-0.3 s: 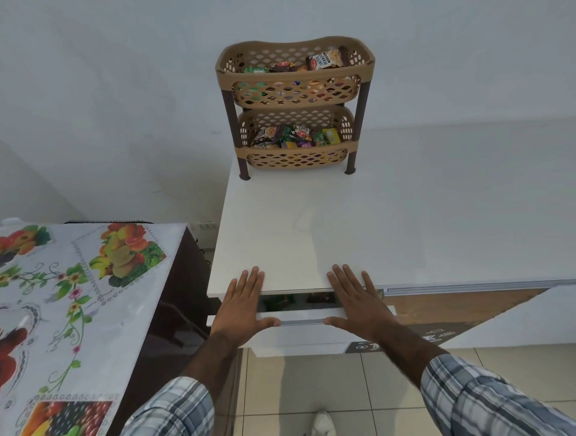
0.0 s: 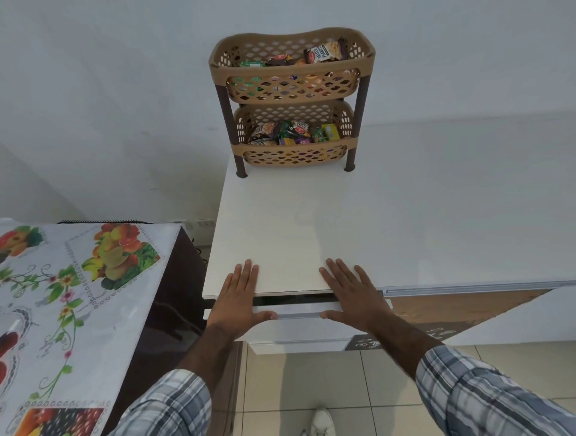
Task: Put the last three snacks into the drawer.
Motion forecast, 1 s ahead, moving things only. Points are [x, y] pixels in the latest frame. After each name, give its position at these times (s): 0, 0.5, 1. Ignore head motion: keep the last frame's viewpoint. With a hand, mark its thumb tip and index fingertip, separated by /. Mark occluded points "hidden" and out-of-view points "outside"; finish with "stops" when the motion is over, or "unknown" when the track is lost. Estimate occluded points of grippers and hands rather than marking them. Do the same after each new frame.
white drawer: [298, 324] [298, 312] [299, 307]
left hand: [277, 312]/[252, 264] [278, 298]/[251, 260] [274, 295]/[252, 262]
right hand: [323, 312]/[325, 268] [329, 299]/[324, 266] [346, 294]/[326, 264]

